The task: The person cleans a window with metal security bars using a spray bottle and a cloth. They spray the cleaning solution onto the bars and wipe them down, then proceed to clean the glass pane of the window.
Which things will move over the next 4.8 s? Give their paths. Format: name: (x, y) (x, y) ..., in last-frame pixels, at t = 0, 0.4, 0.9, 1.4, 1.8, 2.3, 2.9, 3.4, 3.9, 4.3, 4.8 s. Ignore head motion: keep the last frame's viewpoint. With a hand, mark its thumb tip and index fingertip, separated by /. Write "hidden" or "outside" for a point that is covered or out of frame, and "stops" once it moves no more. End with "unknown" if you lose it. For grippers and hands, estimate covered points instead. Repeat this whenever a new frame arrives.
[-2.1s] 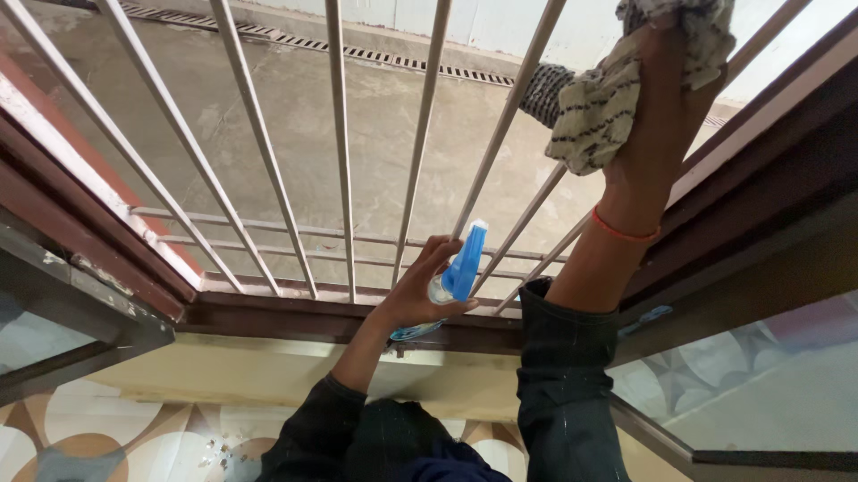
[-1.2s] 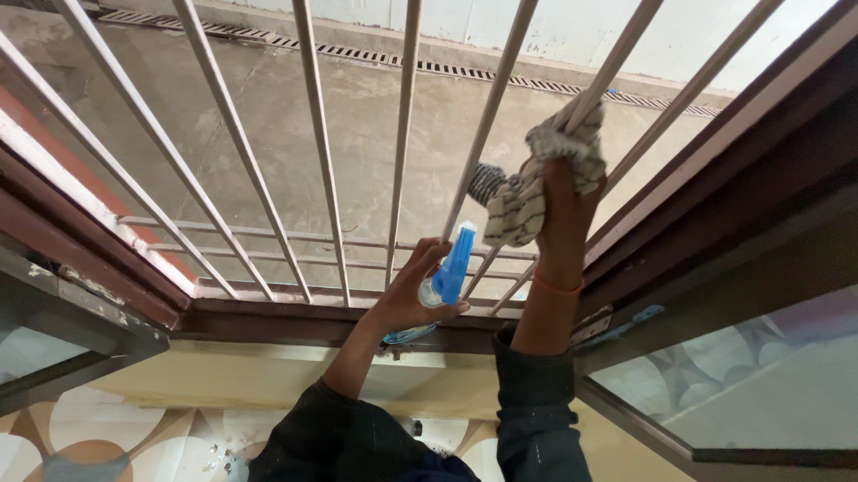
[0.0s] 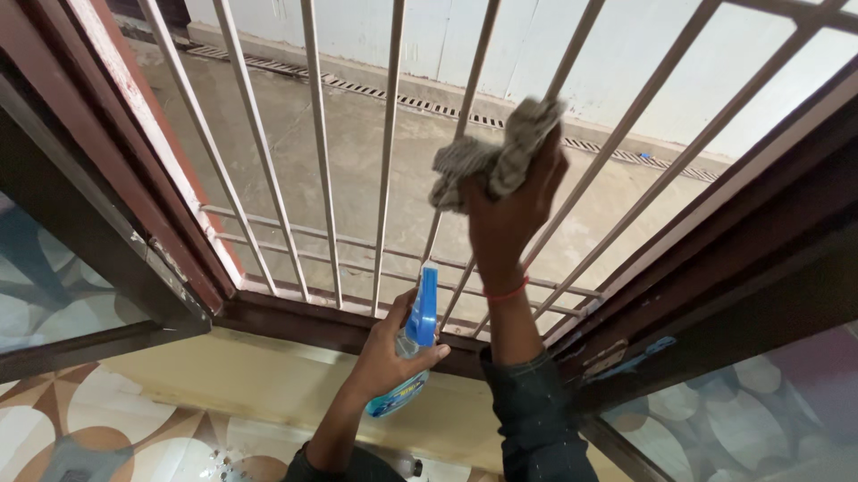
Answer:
blue spray bottle: (410, 348) (414, 348) (402, 353) (365, 346) (348, 338) (362, 329) (369, 329) (359, 333) (362, 329) (358, 331) (345, 333)
grey checked cloth: (499, 158) (461, 230) (454, 253) (482, 247) (570, 149) (517, 186) (477, 241) (534, 142) (497, 193) (462, 249) (478, 254)
left hand: (446, 351)/(425, 287) (449, 351)/(424, 292) (437, 356)/(415, 297) (398, 356)/(385, 289) (381, 351)/(372, 279) (393, 347)/(391, 276) (398, 345)/(393, 277) (388, 351)/(380, 279) (394, 347)/(390, 274) (391, 349)/(387, 276) (377, 355)/(365, 276)
right hand: (471, 162)/(550, 122) (447, 236)/(502, 202) (428, 280)/(488, 237) (472, 259)/(522, 222) (554, 134)/(593, 120) (486, 182)/(512, 175) (459, 238)/(481, 230) (510, 141)/(541, 127) (483, 201)/(502, 190) (448, 251)/(471, 239) (473, 232)/(497, 237)

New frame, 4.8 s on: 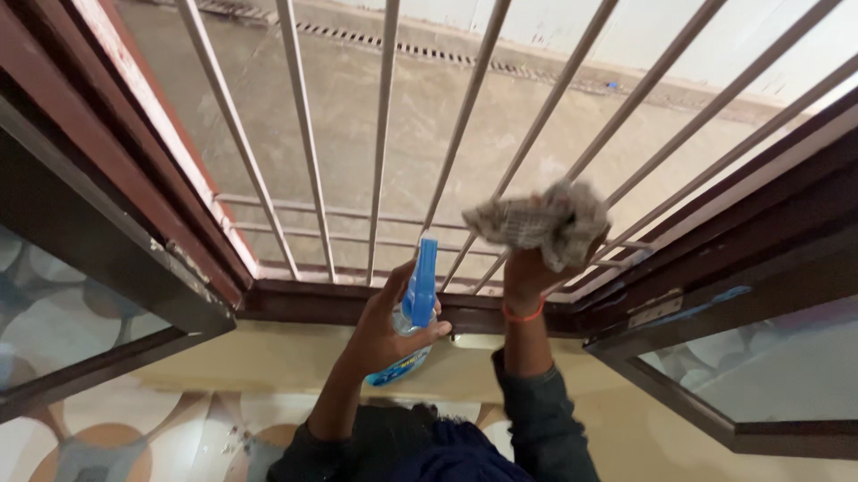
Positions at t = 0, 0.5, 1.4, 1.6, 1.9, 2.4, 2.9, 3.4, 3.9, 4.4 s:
blue spray bottle: (412, 313) (412, 317) (406, 327) (400, 332) (389, 338) (374, 348) (383, 348) (417, 338) (459, 321) (468, 325)
grey checked cloth: (544, 221) (534, 179) (486, 235) (480, 234) (495, 249) (464, 285) (519, 267) (485, 242) (461, 244) (537, 250)
left hand: (446, 331)/(424, 254) (444, 340)/(420, 261) (438, 350)/(419, 274) (431, 354)/(415, 279) (422, 361)/(408, 287) (410, 370)/(394, 292) (417, 374)/(404, 293) (446, 365)/(435, 287) (489, 344)/(471, 271) (501, 345)/(477, 275)
right hand: (535, 199)/(566, 203) (512, 183)/(567, 163) (457, 242)/(512, 235) (453, 243)/(505, 231) (489, 260)/(514, 240) (448, 291)/(476, 280) (503, 274)/(560, 254) (453, 242)/(512, 228) (463, 262)/(478, 238) (519, 250)/(560, 232)

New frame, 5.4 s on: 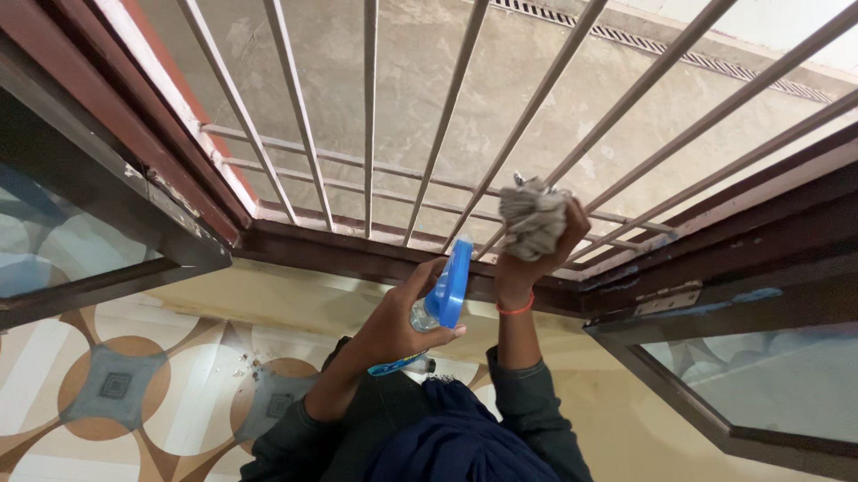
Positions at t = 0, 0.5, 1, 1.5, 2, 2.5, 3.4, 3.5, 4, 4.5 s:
blue spray bottle: (430, 311) (438, 309) (424, 307) (413, 306) (409, 310) (405, 313) (408, 306) stops
grey checked cloth: (532, 218) (497, 250) (483, 206) (463, 222) (483, 241) (535, 161) (492, 195) (508, 181) (593, 40) (520, 149)
left hand: (463, 334)/(450, 259) (466, 333)/(458, 258) (455, 330)/(444, 253) (445, 331)/(435, 253) (439, 334)/(428, 257) (439, 332)/(428, 253) (443, 326)/(434, 250) (442, 324)/(430, 247) stops
right hand: (511, 210)/(560, 199) (471, 247)/(508, 234) (465, 208)/(504, 181) (446, 230)/(477, 210) (458, 244)/(514, 224) (491, 159)/(601, 132) (476, 193)/(526, 159) (497, 166)/(548, 134) (548, 38)/outside (492, 145)/(560, 108)

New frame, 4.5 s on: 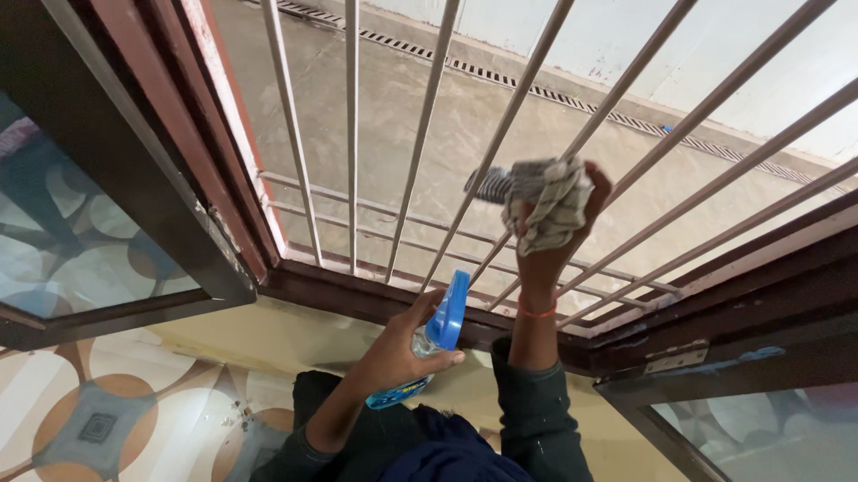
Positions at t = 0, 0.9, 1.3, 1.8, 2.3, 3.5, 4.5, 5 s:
blue spray bottle: (429, 341) (430, 344) (434, 346) (433, 348) (413, 350) (419, 343) stops
grey checked cloth: (544, 201) (603, 124) (537, 192) (505, 244) (558, 99) (464, 217) (490, 215) (497, 208)
left hand: (463, 360)/(450, 285) (466, 362)/(452, 290) (468, 364)/(454, 293) (466, 365)/(453, 297) (449, 365)/(430, 292) (452, 362)/(437, 289) (447, 367)/(439, 290) (455, 363)/(442, 289)
right hand: (519, 196)/(582, 168) (575, 113)/(651, 77) (524, 184)/(573, 154) (489, 242)/(539, 223) (521, 113)/(600, 80) (448, 218)/(487, 191) (473, 217)/(524, 189) (477, 200)/(520, 169)

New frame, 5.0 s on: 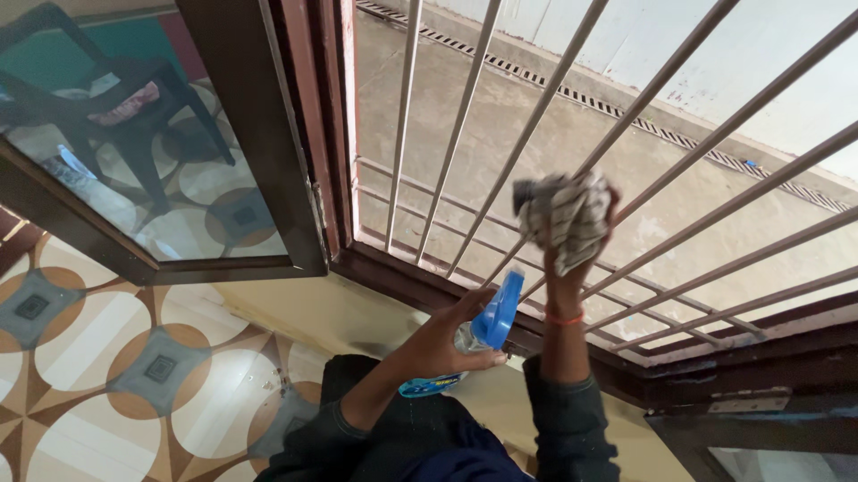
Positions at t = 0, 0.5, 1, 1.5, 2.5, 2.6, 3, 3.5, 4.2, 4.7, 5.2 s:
blue spray bottle: (472, 337) (475, 335) (475, 347) (459, 360) (410, 370) (410, 369) (429, 370) (446, 377) (448, 376) (449, 360) (441, 354)
grey checked cloth: (566, 217) (604, 148) (545, 193) (539, 195) (606, 184) (597, 201) (566, 236) (635, 132) (564, 180) (557, 234) (679, 109)
left hand: (502, 363)/(499, 289) (503, 363)/(495, 286) (509, 374)/(495, 296) (497, 386)/(487, 305) (438, 395)/(440, 321) (438, 394)/(439, 320) (460, 394)/(457, 317) (481, 397)/(473, 323) (485, 395)/(472, 322) (482, 379)/(473, 305) (476, 375)/(464, 296)
right hand: (546, 206)/(596, 180) (571, 148)/(661, 114) (582, 184)/(572, 160) (528, 195)/(571, 165) (585, 171)/(637, 150) (577, 191)/(628, 169) (550, 229)/(583, 210) (618, 133)/(675, 99) (552, 179)/(595, 157) (544, 230)/(595, 213) (632, 120)/(734, 91)

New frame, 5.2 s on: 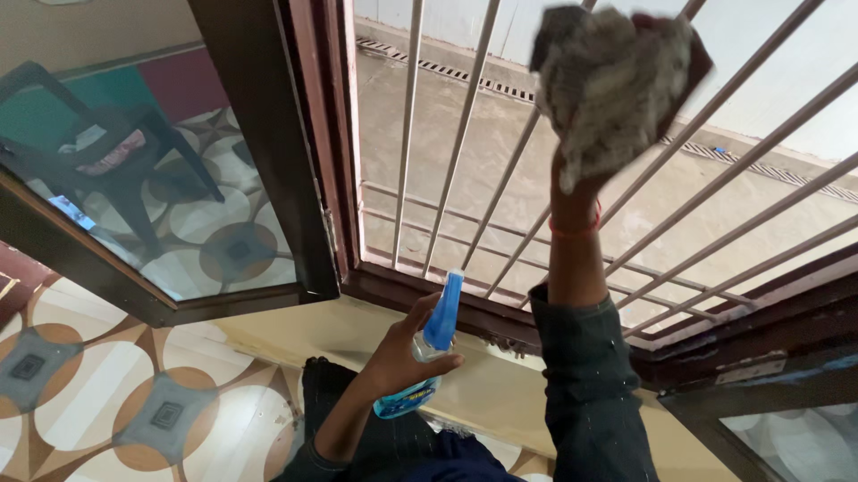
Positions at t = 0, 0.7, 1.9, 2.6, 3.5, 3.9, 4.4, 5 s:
blue spray bottle: (426, 347) (424, 347) (428, 344) (430, 347) (422, 319) (422, 256) (421, 285) (407, 298)
grey checked cloth: (611, 88) (530, 174) (548, 57) (540, 116) (546, 108) (568, 79) (537, 155) (591, 104)
left hand: (462, 363)/(444, 290) (457, 361)/(437, 290) (463, 360)/(445, 287) (465, 362)/(445, 287) (460, 339)/(433, 262) (469, 265)/(447, 179) (462, 290)/(436, 216) (445, 303)/(420, 233)
right hand: (572, 103)/(656, 67) (523, 147)/(585, 115) (517, 99)/(587, 50) (550, 213)/(578, 59) (547, 77)/(607, 36) (536, 66)/(576, 47) (523, 141)/(547, 126) (563, 87)/(610, 58)

